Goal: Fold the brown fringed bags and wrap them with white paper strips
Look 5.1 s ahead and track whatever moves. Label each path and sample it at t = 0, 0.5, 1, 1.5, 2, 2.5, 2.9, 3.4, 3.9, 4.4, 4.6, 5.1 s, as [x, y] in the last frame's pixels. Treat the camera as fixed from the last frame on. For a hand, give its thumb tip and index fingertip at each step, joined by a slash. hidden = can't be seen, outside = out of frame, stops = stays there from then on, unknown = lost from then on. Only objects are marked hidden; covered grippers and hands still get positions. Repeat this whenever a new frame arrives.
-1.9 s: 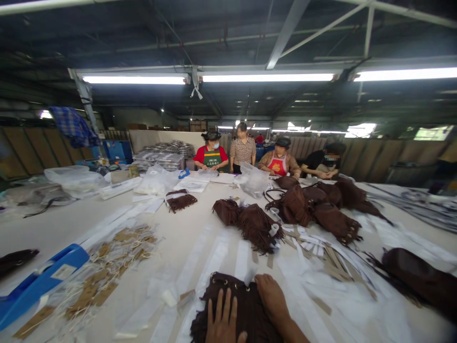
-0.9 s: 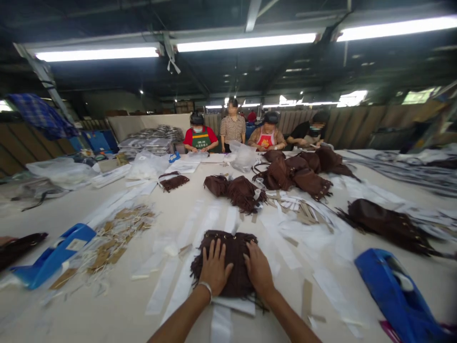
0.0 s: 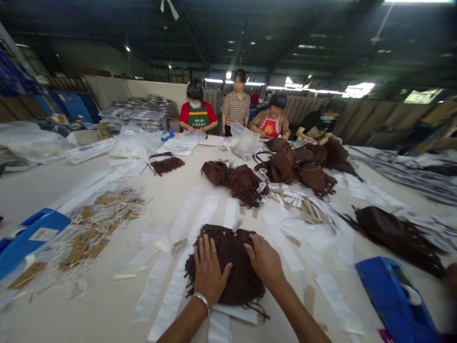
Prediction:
brown fringed bag: [228, 265] [225, 266] [223, 265] [227, 267] [227, 266] [225, 267] [225, 268] [225, 268] [226, 268] [225, 264] [225, 260] [225, 254]
left hand: [227, 261]/[215, 239] [226, 264]/[226, 244] [224, 266]/[227, 243] [226, 266]/[230, 246] stops
right hand: [249, 245]/[251, 239] [234, 233]/[231, 231] [237, 255]/[227, 240] [229, 231]/[226, 228] [229, 232]/[232, 234] [227, 233]/[226, 235] [210, 230]/[212, 229] [203, 232]/[206, 228] [202, 229]/[206, 225] [205, 228]/[210, 230] [211, 223]/[208, 226] [216, 229]/[210, 230]

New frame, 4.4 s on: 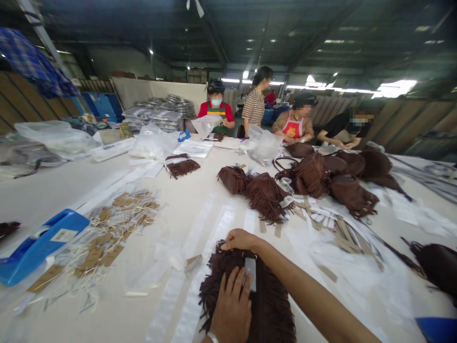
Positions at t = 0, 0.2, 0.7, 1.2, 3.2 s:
brown fringed bag: [246, 298] [247, 294] [247, 285] [246, 277] hidden
left hand: [245, 301]/[252, 276] [245, 299]/[253, 278] [247, 292]/[253, 278] [246, 290]/[252, 279] unknown
right hand: [223, 248]/[228, 250] [230, 243]/[225, 245] [236, 250]/[228, 249] [238, 245]/[228, 242] unknown

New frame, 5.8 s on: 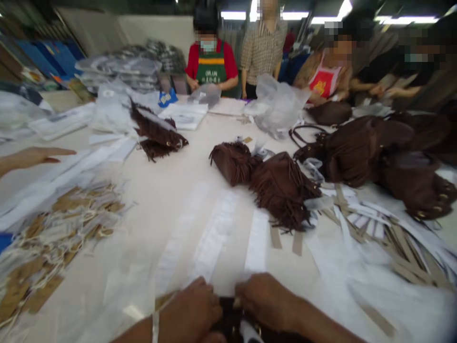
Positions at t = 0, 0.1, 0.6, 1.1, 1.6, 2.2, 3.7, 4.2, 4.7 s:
brown fringed bag: [232, 329] outside outside outside outside outside outside outside outside
long white paper strip: [258, 241] [258, 241] [258, 241] [258, 241] outside outside outside outside outside
left hand: outside/[218, 337] [228, 342]/[216, 326] [230, 325]/[218, 314] outside outside outside outside outside outside
right hand: [241, 308]/[245, 313] [252, 295]/[256, 305] [267, 306]/[263, 298] [272, 313]/[271, 304] outside outside outside outside outside

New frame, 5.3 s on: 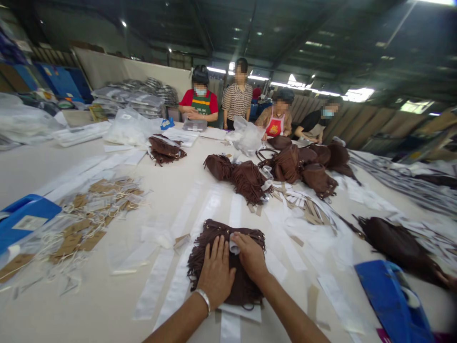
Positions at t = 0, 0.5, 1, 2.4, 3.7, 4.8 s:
brown fringed bag: [227, 263] [230, 263] [228, 251] [229, 262] stops
long white paper strip: [230, 327] [230, 327] [230, 327] [237, 203] [230, 324] [229, 328]
left hand: [230, 267]/[230, 243] [230, 269]/[237, 244] [232, 264]/[235, 246] [231, 268]/[237, 243] [227, 273]/[238, 251] [230, 269]/[234, 244]
right hand: [241, 245]/[232, 237] [240, 252]/[234, 237] [242, 213]/[243, 221] [237, 196]/[245, 184] [235, 278]/[229, 278] [247, 340]/outside

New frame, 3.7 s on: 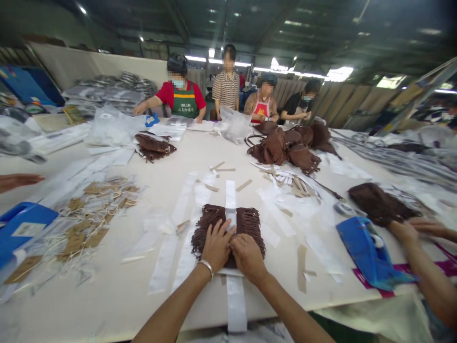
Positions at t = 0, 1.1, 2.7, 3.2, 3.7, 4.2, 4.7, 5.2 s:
left hand: [227, 244]/[235, 225] [229, 241]/[230, 219] [246, 248]/[237, 229] unknown
right hand: [234, 246]/[229, 247] [248, 287]/[251, 301] unknown

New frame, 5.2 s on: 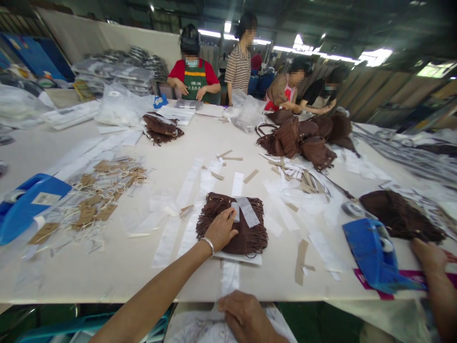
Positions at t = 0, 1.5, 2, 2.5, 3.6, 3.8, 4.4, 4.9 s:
long white paper strip: [230, 274] [231, 235] [230, 245] [228, 258] [234, 232] [234, 234] [234, 227] [233, 228]
right hand: [231, 316]/[218, 314] [237, 221]/[237, 226] unknown

